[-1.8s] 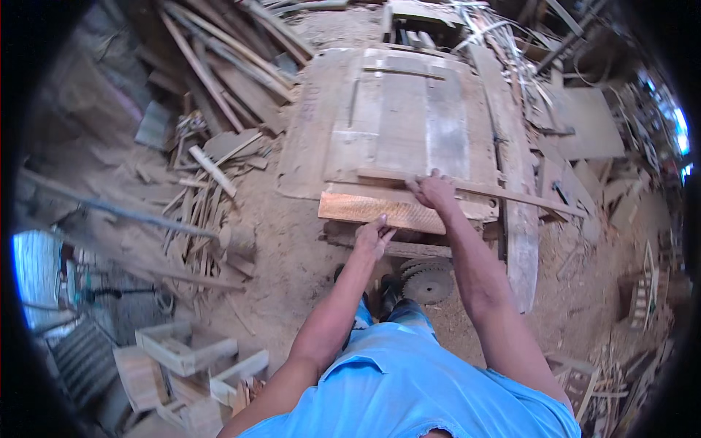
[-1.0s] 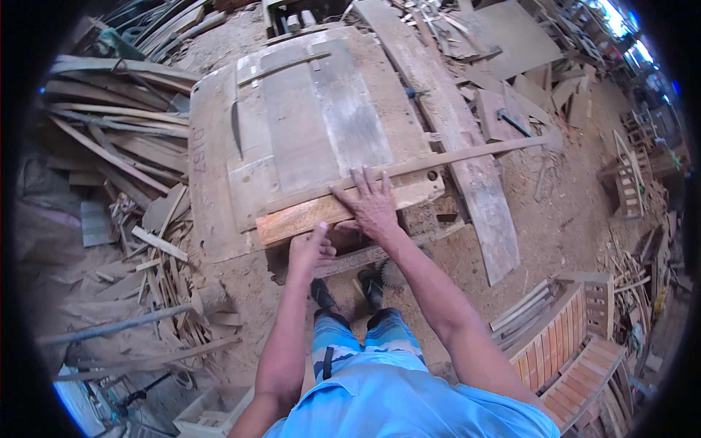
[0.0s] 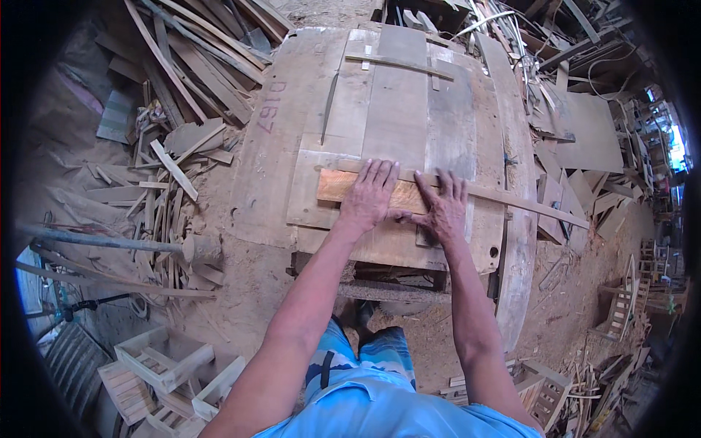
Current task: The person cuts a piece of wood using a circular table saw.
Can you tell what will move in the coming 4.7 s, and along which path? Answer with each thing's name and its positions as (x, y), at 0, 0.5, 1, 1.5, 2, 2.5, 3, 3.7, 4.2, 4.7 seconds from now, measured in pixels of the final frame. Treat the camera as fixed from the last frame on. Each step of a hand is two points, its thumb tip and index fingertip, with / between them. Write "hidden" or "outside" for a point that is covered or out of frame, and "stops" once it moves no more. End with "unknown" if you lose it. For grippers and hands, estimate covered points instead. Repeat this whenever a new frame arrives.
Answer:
orange wood block with saw marks: (381, 194) (389, 192) (383, 190) (375, 188) (383, 188) (387, 188) (384, 188) (386, 189) (388, 169) (390, 156)
wooden saw sled with long fence strip: (394, 126) (404, 122) (403, 124) (394, 122) (398, 119) (406, 120) (400, 119) (399, 117) (399, 108) (402, 100)
left hand: (409, 214)/(394, 161) (407, 216)/(394, 161) (403, 214)/(394, 161) (405, 214)/(398, 161) (408, 214)/(399, 160) (400, 213)/(394, 160) (401, 210)/(396, 157) (402, 176)/(397, 162) (404, 155)/(397, 143) (404, 143)/(398, 130)
right hand: (404, 217)/(419, 173) (420, 214)/(465, 201) (414, 212)/(460, 200) (411, 214)/(433, 172) (412, 210)/(426, 178) (418, 211)/(450, 195) (407, 211)/(441, 178) (398, 209)/(414, 164) (403, 191)/(416, 147) (402, 177)/(417, 136)

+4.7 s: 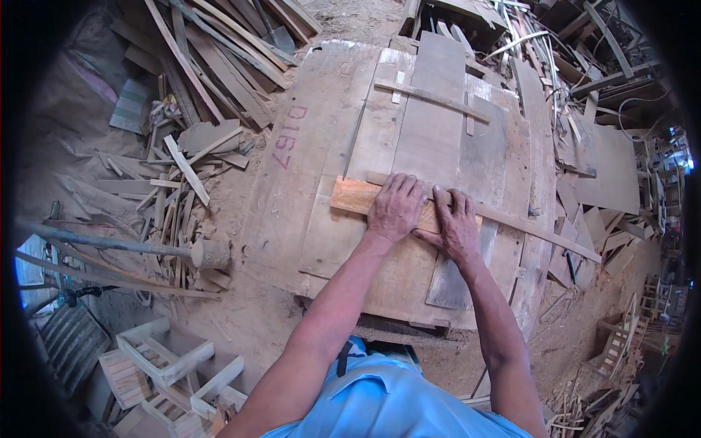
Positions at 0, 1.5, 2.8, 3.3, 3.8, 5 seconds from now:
orange wood block with saw marks: (407, 209) (411, 183) (404, 251) (405, 323) (468, 342) (402, 237)
wooden saw sled with long fence strip: (428, 148) (429, 134) (422, 169) (425, 167) (423, 184) (429, 189)
left hand: (425, 199)/(420, 183) (424, 175)/(423, 162) (417, 246)/(413, 222) (419, 236)/(421, 217) (413, 265)/(413, 246) (393, 226)/(409, 218)
right hand: (417, 232)/(439, 189) (425, 210)/(444, 167) (410, 270)/(428, 232) (401, 343)/(427, 317) (455, 350)/(458, 339) (465, 285)/(475, 274)

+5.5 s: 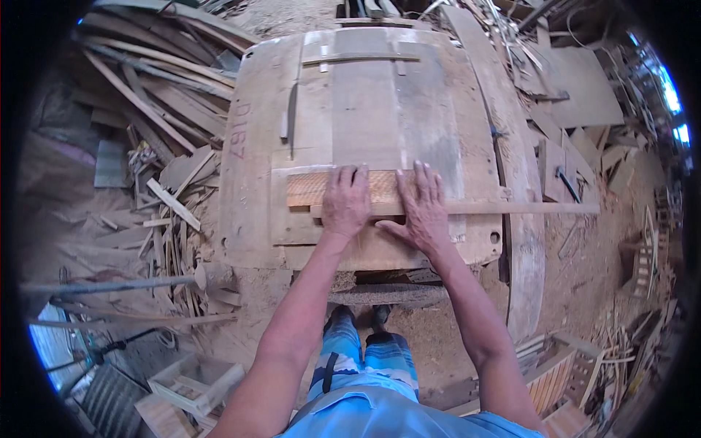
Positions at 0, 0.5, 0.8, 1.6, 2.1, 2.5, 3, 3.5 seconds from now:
orange wood block with saw marks: (364, 187) (364, 183) (362, 169) (359, 153) (360, 143) (361, 135) (365, 181) (371, 175)
wooden saw sled with long fence strip: (367, 131) (360, 123) (360, 112) (356, 103) (355, 98) (358, 93) (354, 119) (374, 134)
left hand: (364, 182)/(362, 166) (376, 176)/(363, 170) (374, 159)/(363, 156) (376, 143)/(366, 140) (375, 135)/(366, 133) (374, 126)/(366, 125) (380, 174)/(368, 167) (354, 280)/(339, 260)
right hand: (378, 224)/(401, 169) (380, 219)/(386, 166) (381, 204)/(387, 152) (385, 186)/(387, 135) (384, 175)/(388, 126) (384, 166)/(390, 117) (387, 206)/(391, 160) (425, 193)/(422, 175)

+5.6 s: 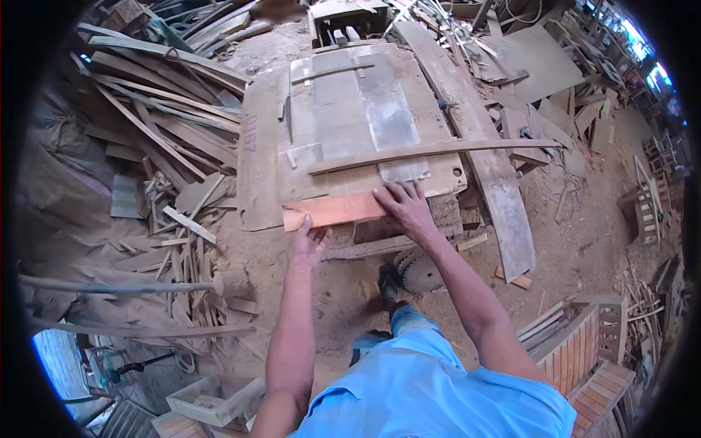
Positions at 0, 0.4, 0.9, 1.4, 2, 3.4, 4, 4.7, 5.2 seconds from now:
smooth salmon-orange wood block: (342, 209) (349, 185) (348, 185) (352, 182) (343, 174) (348, 156) stops
wooden saw sled with long fence strip: (345, 115) (345, 115) (345, 115) (345, 115) (333, 107) (331, 101) stops
left hand: (297, 214)/(307, 210) (306, 194)/(312, 196) (311, 192)/(318, 211) (355, 195)/(331, 184) (366, 186)/(339, 146) (364, 171)/(340, 134) (350, 139)/(343, 138) stops
right hand: (387, 220)/(377, 193) (374, 195)/(373, 176) (378, 193)/(375, 177) (381, 194)/(378, 177) (380, 178)/(375, 158) (359, 166)/(361, 127) (359, 171)/(356, 133) (355, 169)/(350, 135) (357, 169)/(350, 137)

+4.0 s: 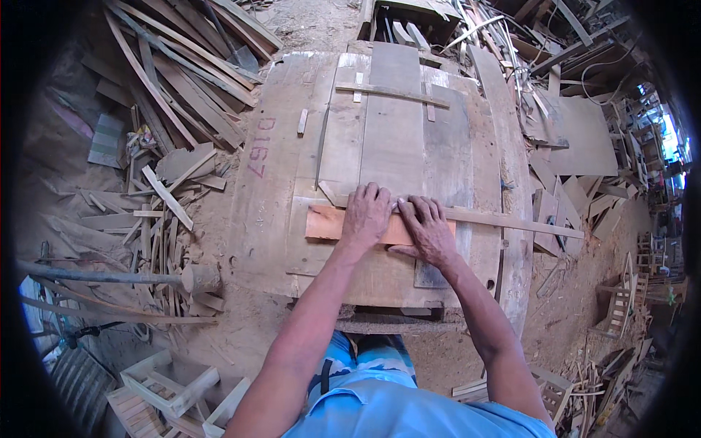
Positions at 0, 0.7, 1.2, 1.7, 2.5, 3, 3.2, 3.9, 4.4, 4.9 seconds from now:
smooth salmon-orange wood block: (383, 228) (382, 228) (383, 227) (382, 226) (373, 254) (373, 253) (374, 253) (379, 248) stops
wooden saw sled with long fence strip: (392, 149) (393, 147) (393, 150) (392, 153) (392, 164) (394, 163) (394, 163) (400, 163) (394, 164) (391, 166)
left hand: (393, 205)/(385, 199) (385, 200)/(380, 196) (386, 202)/(383, 196) (392, 213)/(388, 192) (323, 232)/(327, 218) (318, 219)/(321, 214) (287, 227)/(284, 218) (367, 264)/(365, 232) (373, 266)/(375, 236) (380, 268)/(382, 238)
right hand: (391, 250)/(403, 201) (388, 247)/(396, 201) (389, 246)/(394, 202) (394, 236)/(397, 200) (404, 238)/(397, 222) (403, 235)/(398, 222) (403, 235)/(398, 221) (395, 237)/(393, 220) (398, 236)/(395, 221) (402, 237)/(398, 221)

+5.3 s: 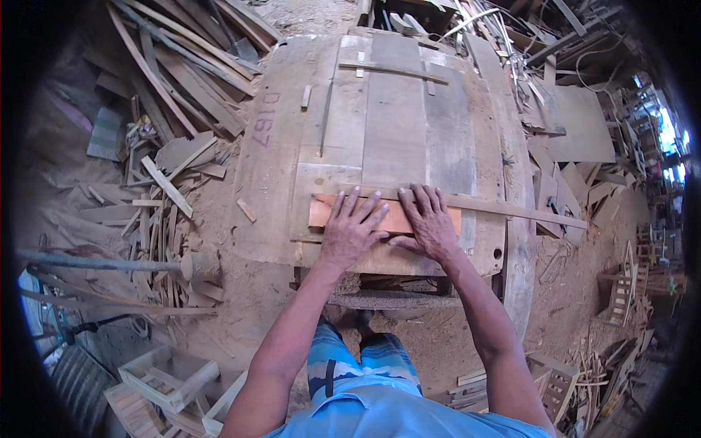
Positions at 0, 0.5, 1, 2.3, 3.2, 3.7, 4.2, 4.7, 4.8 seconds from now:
smooth salmon-orange wood block: (387, 216) (386, 218) (386, 205) (387, 167) (386, 150) (392, 143) (387, 226) (379, 237) (386, 198)
wooden saw sled with long fence strip: (393, 131) (399, 120) (394, 110) (388, 89) (387, 84) (390, 94) (388, 139) (417, 133) (417, 133)
left hand: (385, 235)/(388, 204) (406, 200)/(396, 186) (397, 185)/(393, 174) (399, 150)/(394, 142) (400, 133)/(396, 128) (400, 124)/(397, 122) (399, 217)/(392, 197) (387, 263)/(376, 222) (403, 233)/(372, 192)
right hand: (392, 237)/(405, 189) (395, 236)/(403, 199) (397, 223)/(402, 182) (400, 184)/(403, 143) unknown

